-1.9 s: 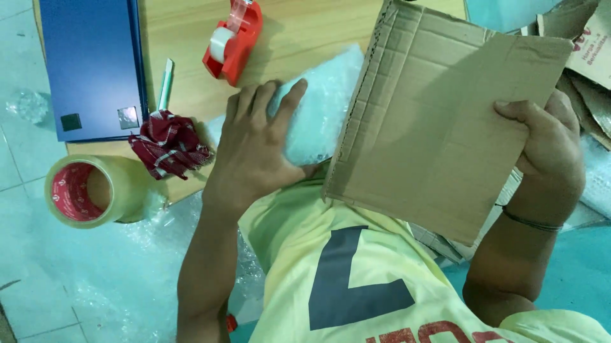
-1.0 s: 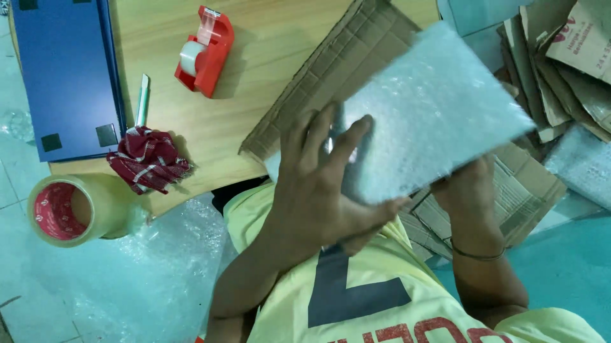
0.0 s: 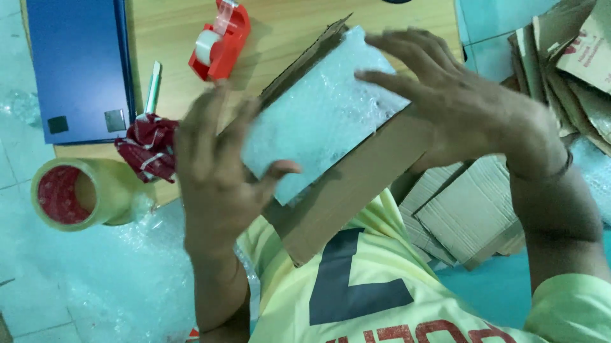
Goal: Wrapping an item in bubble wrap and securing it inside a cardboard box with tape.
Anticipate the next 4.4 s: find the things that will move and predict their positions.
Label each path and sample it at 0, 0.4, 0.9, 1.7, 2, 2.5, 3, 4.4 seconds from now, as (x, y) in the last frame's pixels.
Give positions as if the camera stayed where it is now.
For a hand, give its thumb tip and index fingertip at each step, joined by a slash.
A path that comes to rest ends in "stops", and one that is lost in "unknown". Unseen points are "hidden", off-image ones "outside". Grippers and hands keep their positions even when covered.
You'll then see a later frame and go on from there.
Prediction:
bubble-wrapped flat item: (320, 116) (317, 115) (309, 123) (305, 125) (305, 126) (311, 127) (316, 127) (295, 119)
brown cardboard sheet: (344, 157) (336, 155) (330, 157) (330, 159) (328, 155) (333, 155) (331, 153) (305, 137)
left hand: (308, 161)/(256, 104) (256, 175)/(190, 147) (239, 156)/(208, 140) (241, 142)/(214, 132) (239, 139)/(214, 128) (303, 207)/(227, 120) (296, 184)/(239, 121) (304, 192)/(250, 127)
right hand: (413, 165)/(363, 82) (372, 86)/(390, 2) (365, 95)/(381, 24) (370, 142)/(337, 28) (366, 145)/(324, 54) (370, 147)/(331, 53) (405, 176)/(339, 59) (361, 174)/(316, 54)

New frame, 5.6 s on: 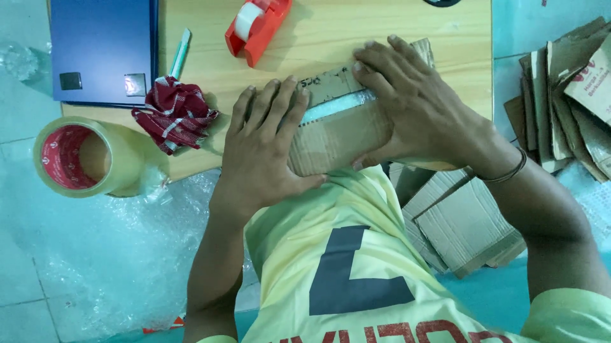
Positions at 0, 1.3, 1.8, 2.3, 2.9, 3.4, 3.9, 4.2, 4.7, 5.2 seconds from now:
bubble-wrapped flat item: (334, 106) (330, 106) (338, 105) (336, 105) (320, 106) (352, 107) (368, 104) (427, 89) stops
brown cardboard sheet: (336, 122) (347, 118) (349, 117) (346, 116) (342, 117) (347, 121) (351, 117) (349, 112) stops
large clear packing tape roll: (81, 156) (81, 156) (81, 156) (81, 156) (79, 140) (321, 91) (325, 95) (327, 94) (324, 93) (331, 93)
left hand: (325, 176)/(305, 90) (325, 162)/(319, 81) (330, 160)/(321, 84) (337, 183)/(314, 81) (124, 158)/(95, 136) (332, 141)/(314, 108) (344, 140)/(332, 133) (342, 139)/(338, 131) (339, 141)/(335, 115) (355, 140)/(334, 113)
right hand: (356, 175)/(359, 70) (351, 173)/(348, 70) (351, 169)/(349, 71) (350, 172)/(345, 73) (346, 171)/(342, 71) (345, 176)/(342, 74) (349, 171)/(350, 67) (334, 121)/(333, 83) (338, 125)/(340, 114) (356, 111)/(342, 90)

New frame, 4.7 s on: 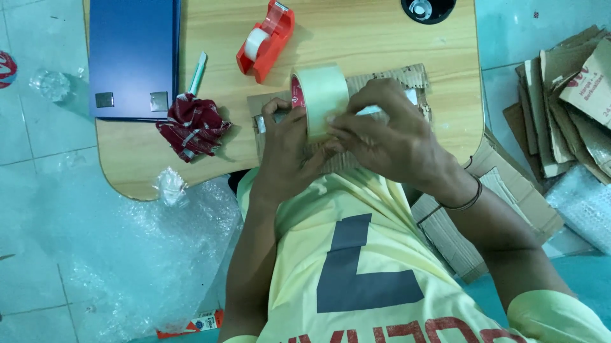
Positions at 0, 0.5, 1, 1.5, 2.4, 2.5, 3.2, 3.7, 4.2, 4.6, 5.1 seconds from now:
left hand: (338, 145)/(334, 122) (352, 144)/(332, 120) (348, 142)/(335, 123) (345, 141)/(337, 121) (349, 147)/(331, 123) (352, 149)/(333, 124) (355, 152)/(337, 126) (356, 154)/(337, 127) (354, 156)/(333, 130) (355, 152)/(335, 127) (350, 144)/(335, 125)
right hand: (336, 131)/(337, 121) (352, 117)/(339, 99) (350, 125)/(346, 114) (352, 120)/(350, 115) (358, 116)/(350, 113) (363, 117)/(349, 114) (359, 121)/(350, 120) (362, 121)/(347, 123) (357, 130)/(351, 128) stops

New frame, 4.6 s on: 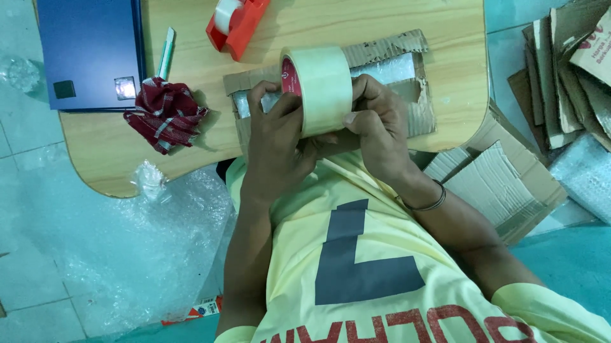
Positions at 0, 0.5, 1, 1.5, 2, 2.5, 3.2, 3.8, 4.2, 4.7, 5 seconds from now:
left hand: (346, 137)/(324, 110) (341, 128)/(323, 107) (328, 125)/(324, 108) (325, 125)/(325, 112) (330, 124)/(323, 112) (329, 124)/(321, 110) (339, 128)/(321, 116) (339, 130)/(325, 124) (344, 129)/(321, 117) (345, 133)/(328, 119) (345, 131)/(325, 121)
right hand: (354, 109)/(350, 111) (353, 112)/(348, 110) (354, 112)/(348, 109) (349, 114)/(347, 112) (349, 110)/(343, 108) (349, 106)/(342, 106) (331, 124)/(340, 110) (346, 115)/(345, 113) (330, 116)/(335, 106) (329, 107)/(350, 117) (359, 106)/(350, 119)

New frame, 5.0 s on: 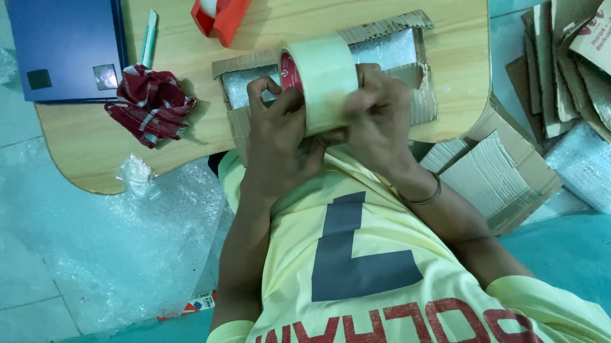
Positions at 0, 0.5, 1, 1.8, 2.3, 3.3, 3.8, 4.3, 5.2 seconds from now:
large clear packing tape roll: (319, 82) (315, 78) (315, 79) (316, 77) (314, 78) (313, 77) (300, 74) (310, 60) (351, 39)
left hand: (343, 124)/(322, 113) (331, 130)/(323, 107) (334, 128)/(324, 105) (340, 125)/(326, 107) (336, 127)/(325, 106) (340, 125)/(318, 119) (337, 123)/(312, 97) (265, 84)/(254, 71) (325, 48)/outside
right hand: (359, 97)/(348, 111) (334, 110)/(335, 94) (334, 87)/(345, 83) (332, 69)/(351, 74) (335, 99)/(340, 92) (371, 61)/(355, 54) (345, 17)/(320, 18) outside/(336, 16) outside

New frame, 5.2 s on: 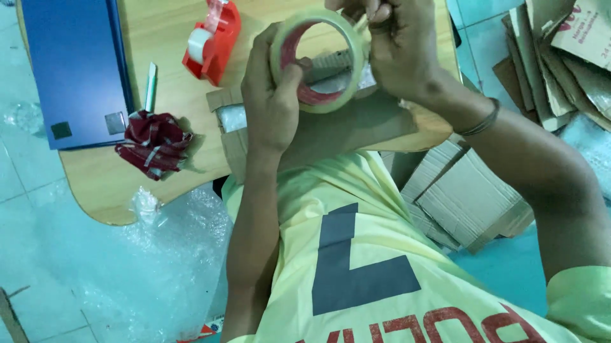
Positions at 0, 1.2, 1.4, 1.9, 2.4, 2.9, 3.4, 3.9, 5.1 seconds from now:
large clear packing tape roll: (318, 61) (333, 78) (339, 77) (346, 65) (335, 64) (337, 74) (336, 70) (329, 68) (331, 75)
left hand: (296, 72)/(289, 27) (323, 96)/(312, 49) (347, 92)/(320, 46) (351, 102)/(324, 18) (318, 95)/(327, 20) (324, 98)/(329, 24) (328, 86)/(315, 45) (331, 93)/(318, 29) (332, 99)/(325, 37)
right hand: (368, 10)/(365, 17) (376, 73)/(377, 54) (387, 65)/(395, 34) (404, 53)/(430, 34) (388, 64)/(415, 46) (414, 65)/(450, 44) (407, 59)/(430, 41) (398, 65)/(424, 46) (392, 74)/(397, 57)

